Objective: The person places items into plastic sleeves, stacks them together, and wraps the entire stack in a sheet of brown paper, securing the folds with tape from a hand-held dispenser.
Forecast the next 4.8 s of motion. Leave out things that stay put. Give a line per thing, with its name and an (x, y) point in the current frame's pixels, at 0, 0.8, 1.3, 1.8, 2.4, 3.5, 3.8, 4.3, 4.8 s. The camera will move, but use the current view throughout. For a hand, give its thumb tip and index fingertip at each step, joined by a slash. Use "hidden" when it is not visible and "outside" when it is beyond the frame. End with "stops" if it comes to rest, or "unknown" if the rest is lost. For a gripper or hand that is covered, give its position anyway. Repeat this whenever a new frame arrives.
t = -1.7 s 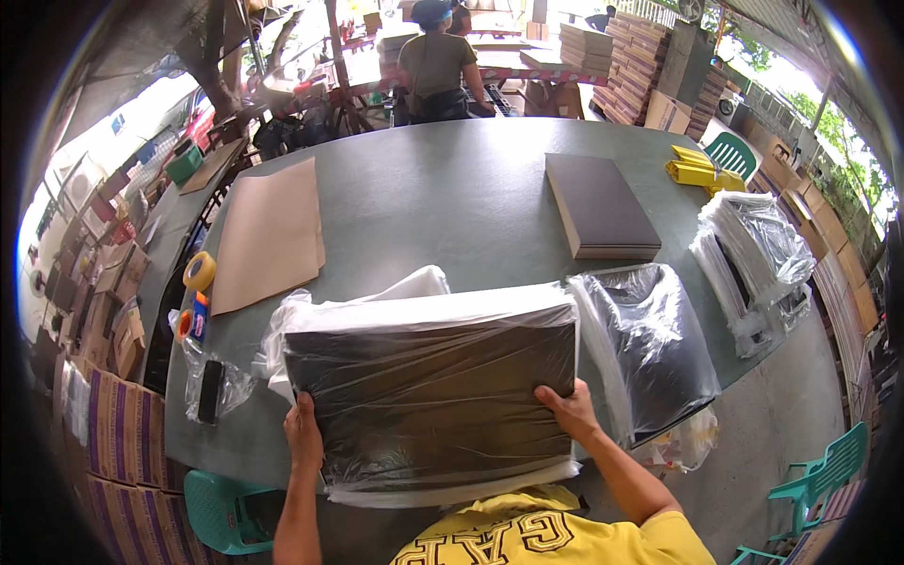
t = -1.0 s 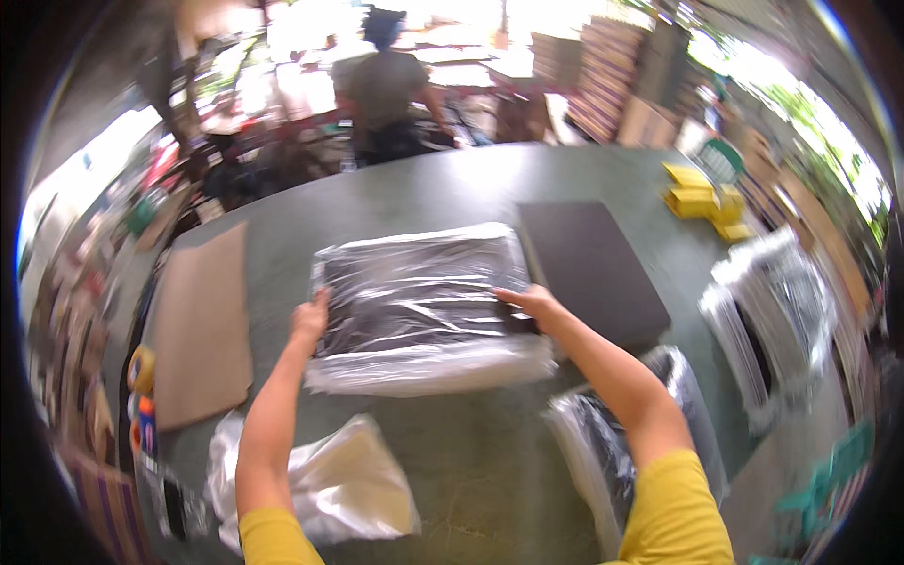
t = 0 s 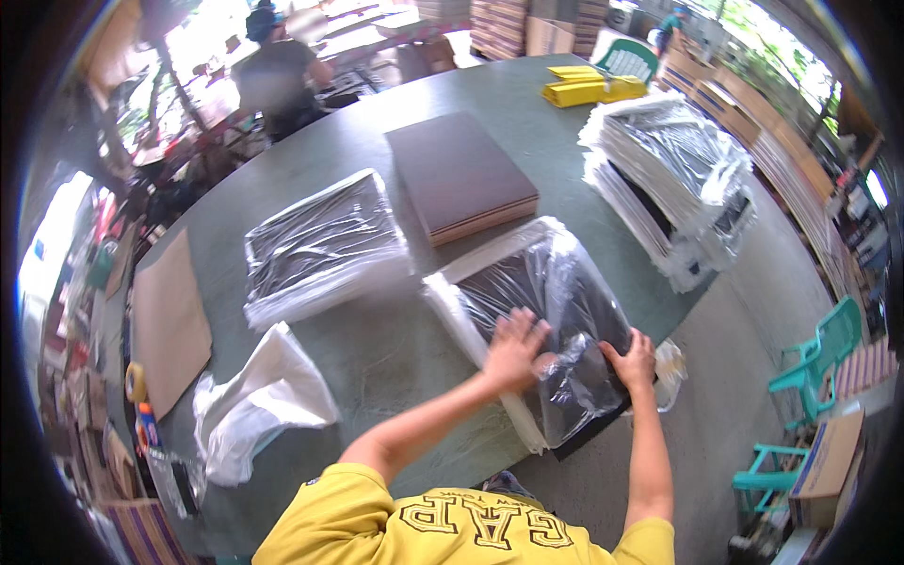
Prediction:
stack of black boards in plastic sleeves: (537, 328) (541, 366) (428, 294) (351, 427) (357, 393) (464, 373) (476, 391) stops
left hand: (552, 363)/(542, 326) (491, 384)/(483, 391) (349, 387)/(345, 372) (277, 405)/(219, 330) (282, 385)/(248, 339) (409, 477)/(411, 440) (414, 461)/(407, 441) (436, 478)/(417, 452) (437, 481)/(446, 477)
right hand: (600, 346)/(634, 329) (581, 401)/(594, 400) (504, 382)/(515, 364) (435, 370)/(448, 258) (500, 340)/(518, 281) (521, 461)/(530, 444) (522, 467)/(546, 441) (472, 472)/(474, 451) (492, 484)/(496, 472)

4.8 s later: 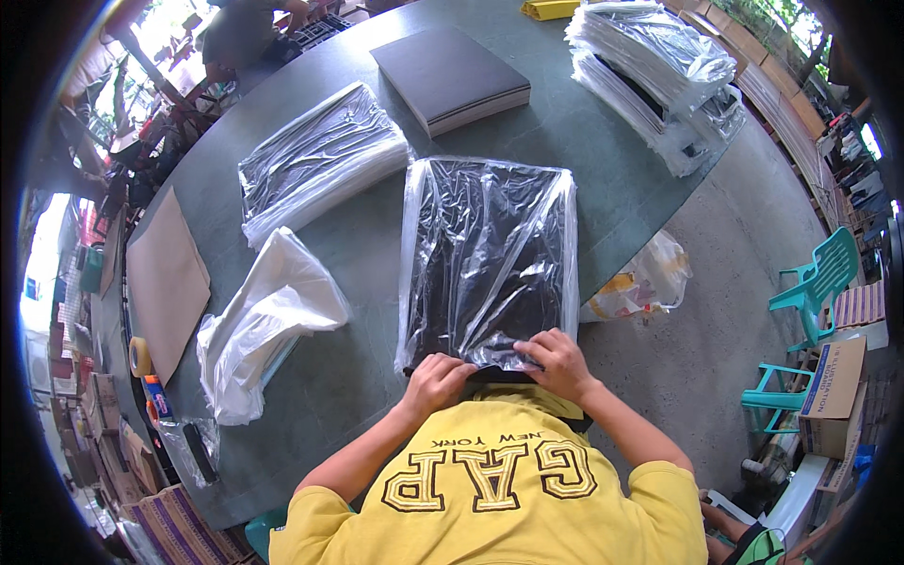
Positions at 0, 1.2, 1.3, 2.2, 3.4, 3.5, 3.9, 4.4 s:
stack of black boards in plastic sleeves: (489, 268) (490, 267) (490, 266) (493, 264) (308, 422) (294, 426) (274, 404) (255, 443)
left hand: (460, 375)/(470, 367) (443, 401)/(463, 360) (428, 409)/(450, 374) (439, 304)/(404, 279) (256, 468)/(233, 449) (247, 470)/(219, 453) (246, 436)/(205, 425) (245, 461)/(207, 466)
right hand: (519, 371)/(521, 356) (528, 388)/(520, 349) (541, 391)/(531, 358) (543, 340)/(557, 335) (379, 401)/(346, 384) (376, 401)/(347, 381) (277, 426)/(238, 390) (230, 471)/(188, 454)

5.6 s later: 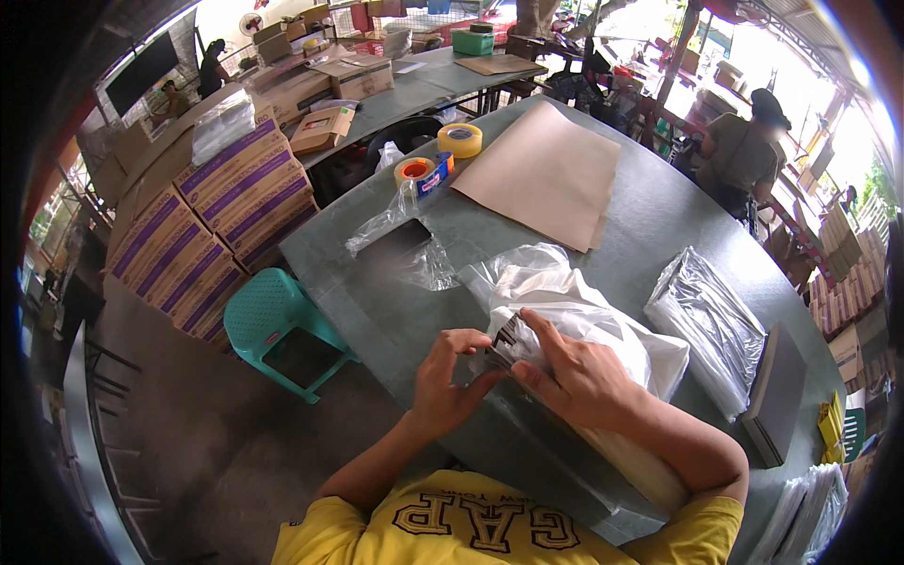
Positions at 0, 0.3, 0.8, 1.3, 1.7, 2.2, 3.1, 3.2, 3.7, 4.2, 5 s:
left hand: (498, 372)/(480, 340) (488, 374)/(469, 351) (480, 372)/(470, 343) (492, 373)/(492, 331) (489, 356)/(486, 329) (491, 355)/(494, 325) (500, 355)/(486, 334) (502, 356)/(491, 323) (500, 355)/(490, 331) (504, 352)/(490, 337) (501, 348)/(502, 317)
right hand: (518, 371)/(534, 315) (527, 362)/(539, 306) (524, 365)/(535, 307) (523, 364)/(534, 308) (534, 351)/(539, 306) (529, 365)/(541, 306) (524, 367)/(542, 307) unknown

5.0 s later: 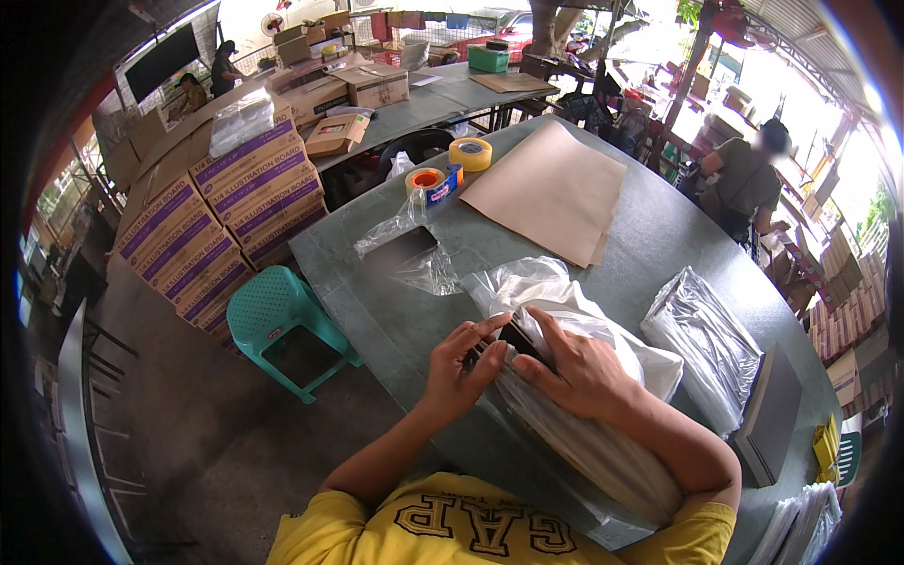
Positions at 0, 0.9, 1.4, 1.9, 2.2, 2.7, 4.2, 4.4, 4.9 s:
right hand: (518, 363)/(536, 309) (516, 365)/(536, 310) (519, 363)/(538, 309) (520, 361)/(537, 308) (523, 359)/(538, 306) (551, 349)/(543, 323) (554, 351)/(552, 335) (556, 349)/(551, 335) (550, 358)/(550, 336)

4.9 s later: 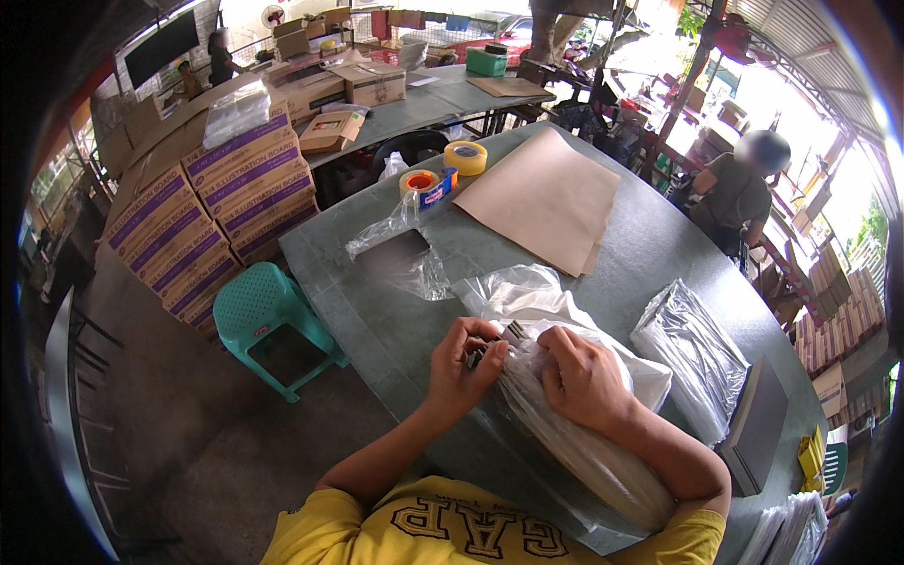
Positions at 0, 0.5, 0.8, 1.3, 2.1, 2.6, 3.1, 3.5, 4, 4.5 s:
left hand: (498, 347)/(493, 328) (497, 345)/(491, 330) (500, 351)/(499, 324) (499, 350)/(499, 326) (503, 348)/(495, 333) (503, 347)/(502, 330) (503, 346)/(500, 323) (505, 346)/(503, 321) (499, 327)/(510, 338) (454, 318)/(476, 313)

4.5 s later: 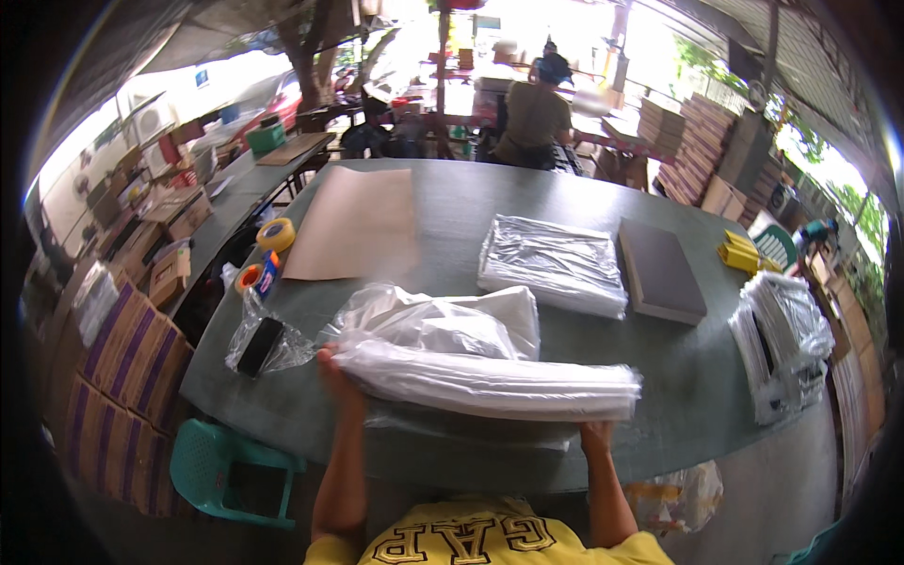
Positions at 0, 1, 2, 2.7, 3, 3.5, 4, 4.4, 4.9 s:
stack of black boards in plastic sleeves: (483, 391) (736, 371) (704, 361) (726, 352) (740, 359) (764, 353) (748, 349) (731, 354) (692, 371)
left hand: (321, 362)/(338, 349) (685, 365)/(662, 300) (642, 370)/(628, 337) (661, 298)/(646, 278) (689, 281)/(669, 257) (746, 333)/(740, 301) (723, 346)/(716, 304) (725, 336)/(687, 299) (662, 386)/(641, 347)
right hand: (561, 429)/(576, 406) (735, 344)/(759, 323) (750, 377)/(759, 360) (765, 362)/(768, 320) (774, 358)/(773, 325) (720, 344)/(739, 315) (764, 369)/(779, 342) (747, 378)/(759, 355) (709, 399)/(718, 377)

